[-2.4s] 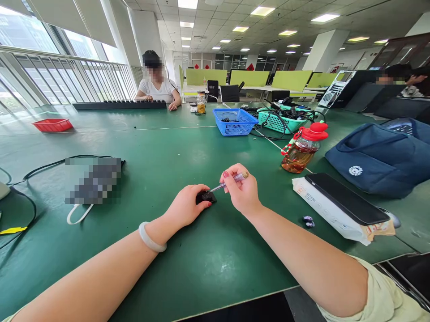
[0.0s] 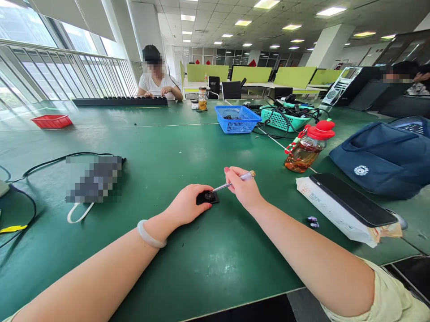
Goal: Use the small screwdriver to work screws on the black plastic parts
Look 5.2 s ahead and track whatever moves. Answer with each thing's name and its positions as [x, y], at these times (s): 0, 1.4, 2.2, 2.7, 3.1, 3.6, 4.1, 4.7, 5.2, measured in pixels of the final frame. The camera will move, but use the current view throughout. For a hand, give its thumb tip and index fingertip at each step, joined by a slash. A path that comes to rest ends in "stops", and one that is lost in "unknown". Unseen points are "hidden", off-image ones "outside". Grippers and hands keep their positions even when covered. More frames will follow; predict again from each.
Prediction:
small clear-handled screwdriver: [234, 182] [233, 182] [232, 188] [236, 183] [232, 193] [237, 184] [238, 187] [234, 196] [233, 192]
left hand: [209, 204]/[214, 193] [211, 202]/[216, 193] [210, 202]/[216, 193] [212, 202]/[216, 192] [211, 202]/[216, 194] [211, 202]/[216, 192] [211, 202]/[216, 192] [211, 201]/[216, 196] [175, 160]/[163, 152]
right hand: [223, 167]/[231, 185] [225, 165]/[231, 184] [220, 176]/[225, 195] [228, 165]/[231, 186] [217, 185]/[229, 201] [229, 168]/[232, 189] [228, 173]/[232, 194] [217, 186]/[232, 201] [218, 182]/[231, 200]

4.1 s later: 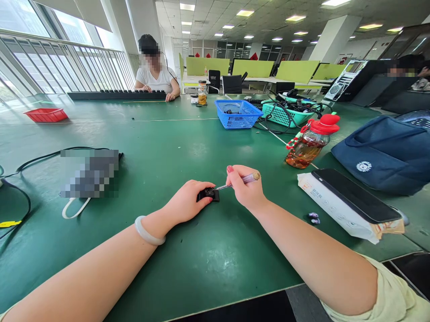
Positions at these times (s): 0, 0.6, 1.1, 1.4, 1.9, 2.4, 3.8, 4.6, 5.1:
small clear-handled screwdriver: [239, 182] [234, 191] [234, 187] [235, 187] [234, 188] [234, 188] [232, 190] [234, 183] [241, 178]
black plastic part: hidden hidden hidden hidden hidden hidden [197, 148] [280, 143] [281, 141]
left hand: [210, 198]/[215, 188] [211, 197]/[215, 191] [173, 155]/[161, 147] [153, 148]/[138, 146] [157, 148]/[144, 145] [155, 146]/[141, 144] [197, 151]/[197, 146] [274, 145]/[272, 133] [288, 146]/[282, 131]
right hand: [228, 167]/[232, 190] [216, 181]/[232, 196] [217, 177]/[231, 195] [218, 177]/[233, 194] [218, 177]/[235, 191] [217, 178]/[235, 191] [216, 180]/[234, 192] [220, 174]/[233, 184] [229, 170]/[241, 180]

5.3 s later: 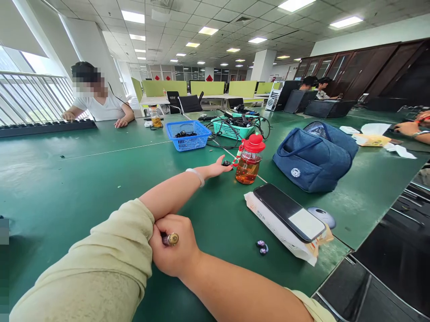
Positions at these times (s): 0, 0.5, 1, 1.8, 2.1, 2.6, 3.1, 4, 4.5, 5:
small clear-handled screwdriver: [167, 239] [156, 254] [153, 257] [121, 286] [128, 280] [123, 314] [125, 282] [131, 279] [132, 280] [133, 272]
black plastic part: [134, 262] [134, 262] [133, 265] [126, 266] [126, 267] [127, 263] stops
black plastic part: [226, 164] [236, 171] stops
left hand: [234, 168]/[224, 155] [219, 153]/[215, 143] [131, 284]/[135, 249] [122, 275]/[132, 255] [122, 274]/[132, 254] [122, 271]/[133, 250] stops
right hand: [151, 229]/[165, 244] [138, 243]/[154, 256] [130, 244]/[141, 270] [92, 286]/[121, 289] [101, 273]/[123, 286] [98, 319]/outside [100, 280]/[125, 287] [105, 275]/[127, 288] [107, 278]/[125, 292] [105, 268]/[127, 278]

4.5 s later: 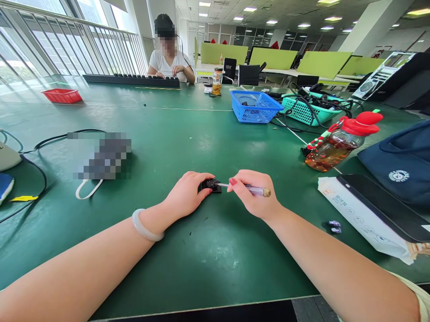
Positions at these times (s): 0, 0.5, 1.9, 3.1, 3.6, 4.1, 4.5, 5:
small clear-handled screwdriver: [245, 188] [243, 184] [239, 171] [238, 169] [239, 171] [242, 169] [238, 171] [229, 184]
right hand: [230, 178]/[232, 196] [229, 172]/[229, 189] [236, 162]/[239, 155] [239, 162]/[244, 153] [237, 169]/[243, 156] [242, 166]/[248, 154] [235, 169]/[240, 157] [226, 186]/[219, 176]

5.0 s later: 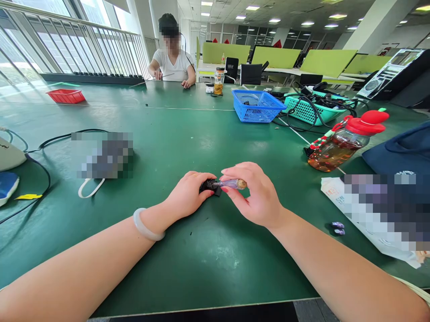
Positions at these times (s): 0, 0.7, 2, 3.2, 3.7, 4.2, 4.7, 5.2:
small clear-handled screwdriver: [230, 183] [244, 169] [241, 166] [239, 172] [240, 172] [243, 169] [242, 170] [240, 173]
right hand: [227, 186]/[220, 175] [242, 167]/[248, 154] [242, 163]/[247, 151] [236, 172]/[236, 164] [238, 171]/[238, 162] [240, 167]/[246, 156] [238, 168]/[242, 155] [238, 174]/[239, 154]

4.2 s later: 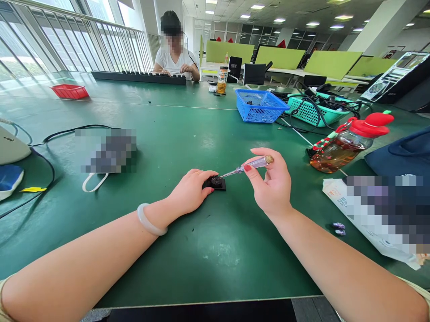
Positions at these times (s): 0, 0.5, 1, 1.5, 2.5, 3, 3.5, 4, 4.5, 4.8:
small clear-handled screwdriver: [247, 166] [246, 168] [244, 170] [245, 171] [242, 173] [227, 196] [210, 218] [246, 182] [247, 164] [247, 163]
right hand: [244, 165]/[250, 154] [242, 166]/[246, 153] [242, 171]/[244, 152] [243, 172]/[246, 156] [240, 176]/[242, 158] [226, 193]/[218, 197] [209, 220]/[210, 226] [240, 182]/[241, 181] [252, 157]/[252, 160] [249, 153]/[252, 157]

